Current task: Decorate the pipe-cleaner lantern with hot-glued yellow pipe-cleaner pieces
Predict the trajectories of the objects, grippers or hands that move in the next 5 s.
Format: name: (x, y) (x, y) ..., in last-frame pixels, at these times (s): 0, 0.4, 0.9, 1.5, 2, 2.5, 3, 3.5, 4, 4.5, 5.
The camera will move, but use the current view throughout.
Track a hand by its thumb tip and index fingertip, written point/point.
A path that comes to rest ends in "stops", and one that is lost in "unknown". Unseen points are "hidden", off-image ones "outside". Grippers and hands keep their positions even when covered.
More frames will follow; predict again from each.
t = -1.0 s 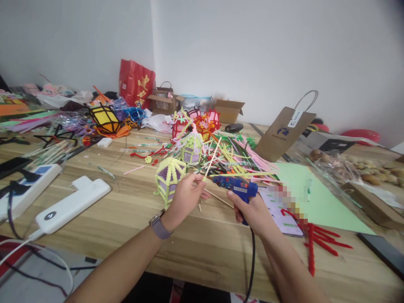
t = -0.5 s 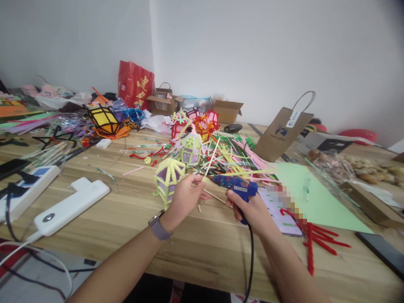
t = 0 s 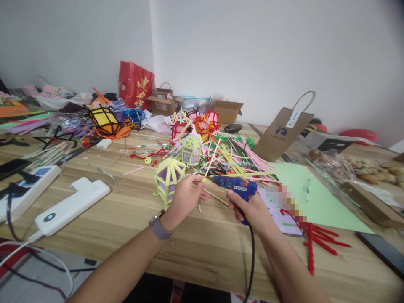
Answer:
blue hot glue gun: (239, 187) (239, 187) (242, 196) (212, 215) stops
thin wooden stick: (211, 161) (211, 161) (209, 159) (214, 156) (219, 166) (251, 216) (245, 186) (233, 171) (218, 162) (203, 150) (208, 152)
yellow pipe cleaner: (242, 174) (242, 176) (234, 167) (241, 177) (248, 198) (225, 195) (217, 194) (218, 186) (218, 186) (237, 172) (243, 179)
left hand: (206, 183)/(205, 182) (204, 183)/(205, 182) (202, 179)/(203, 178) (205, 179)/(206, 184) (202, 182)/(203, 190) (214, 202)/(220, 206) (208, 191)/(214, 193) (209, 190)/(211, 191) (210, 187)/(210, 189) (206, 178)/(204, 179) (207, 180)/(205, 179)
right hand: (225, 189)/(230, 205) (226, 189)/(233, 203) (235, 201)/(233, 209) (210, 208)/(223, 216) (219, 190)/(218, 196) (228, 193)/(232, 198) (218, 200)/(223, 214) (225, 189)/(225, 197) (226, 189)/(225, 194) (253, 168)/(246, 165) (210, 182)/(209, 178)

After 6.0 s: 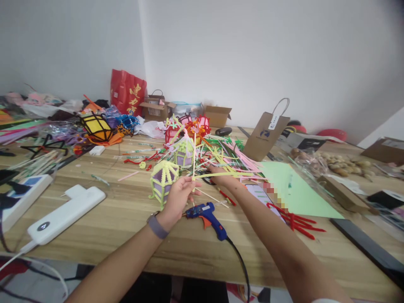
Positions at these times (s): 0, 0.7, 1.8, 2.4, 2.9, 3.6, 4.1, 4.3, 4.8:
yellow pipe cleaner: (227, 174) (224, 169) (215, 152) (215, 157) (216, 158) hidden hidden hidden hidden
black-handled scissors: (206, 177) (223, 175) (212, 184) (207, 187) (207, 187) (217, 176) (205, 189) stops
orange-handled pliers: (231, 181) (231, 181) (231, 181) (231, 181) (231, 181) (231, 181) (231, 181) (231, 181) (225, 172)
right hand: (205, 174)/(205, 171) (216, 169)/(214, 164) (204, 184)/(206, 176) (202, 187)/(203, 179) (202, 186)/(202, 181) (212, 175)/(213, 173) (204, 188)/(201, 178) (215, 177)/(213, 179) (227, 172)/(230, 176)

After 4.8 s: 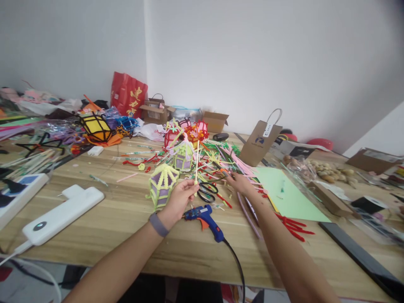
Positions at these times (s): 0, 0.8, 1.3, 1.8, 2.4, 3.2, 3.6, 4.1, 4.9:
thin wooden stick: (197, 162) (209, 149) (217, 157) (219, 162) hidden hidden hidden hidden hidden
orange-handled pliers: (224, 175) (230, 175) (225, 174) (222, 176) (219, 179) (217, 183) (212, 180) (215, 186) (215, 186)
left hand: (203, 186)/(198, 185) (205, 168)/(206, 168) (206, 170)/(207, 174) (207, 173)/(208, 178) (205, 173)/(205, 178) (207, 184)/(209, 187) (176, 176)/(175, 175) (166, 177)/(166, 177) (172, 183)/(165, 184)
right hand: (224, 176)/(227, 180) (221, 188)/(219, 194) (222, 189)/(222, 196) (219, 189)/(219, 198) (216, 197)/(217, 195) (218, 195)/(220, 193) (212, 184)/(216, 182) (167, 181)/(167, 187) (168, 185)/(166, 189)

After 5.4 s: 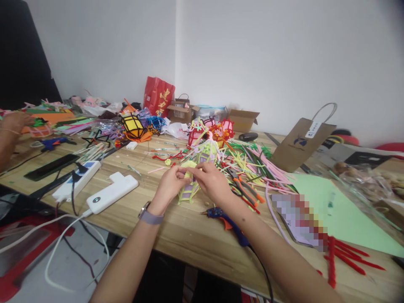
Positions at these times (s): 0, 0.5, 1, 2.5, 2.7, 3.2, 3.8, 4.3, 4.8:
blue hot glue gun: (221, 215) (221, 215) (221, 215) (231, 183) (235, 181) (230, 188) stops
yellow and purple pipe-cleaner lantern: (189, 183) (186, 182) (189, 183) (185, 171) (184, 171) (186, 176) stops
left hand: (192, 179)/(187, 172) (185, 175)/(186, 171) (190, 171)/(189, 173) (181, 168)/(180, 170) (182, 167)/(181, 170) (184, 169)/(182, 172) stops
right hand: (196, 175)/(187, 170) (198, 175)/(199, 176) (210, 189)/(211, 190) (222, 186)/(221, 192) (223, 183)/(221, 188) (219, 189)/(217, 199) (217, 190)/(216, 201) (216, 189)/(217, 202) (216, 190)/(219, 206)

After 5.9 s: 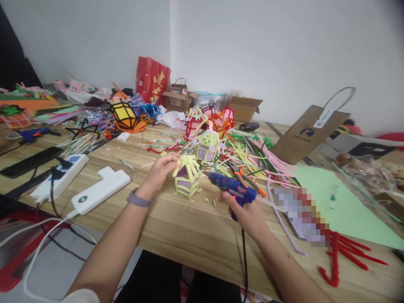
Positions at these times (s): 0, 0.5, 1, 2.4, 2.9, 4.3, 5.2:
blue hot glue gun: (236, 189) (227, 185) stops
right hand: (221, 192)/(224, 203) (220, 185)/(215, 194) (218, 182)/(214, 192) (218, 181)/(216, 198) (218, 183)/(215, 193) (219, 184)/(217, 197) (219, 185)/(220, 199)

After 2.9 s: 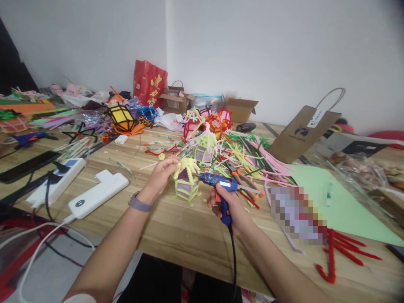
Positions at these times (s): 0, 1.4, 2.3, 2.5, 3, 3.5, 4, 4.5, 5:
blue hot glue gun: (222, 184) (223, 185) (222, 186) (222, 186) (222, 187) (223, 187) (222, 188) (228, 187) (231, 188)
right hand: (215, 183)/(212, 194) (216, 185)/(215, 197) (217, 186)/(217, 200) (216, 186)/(217, 200) (217, 187)/(219, 203) (216, 186)/(217, 200) (216, 187)/(219, 203) (221, 187)/(219, 200) (215, 191)/(214, 198)

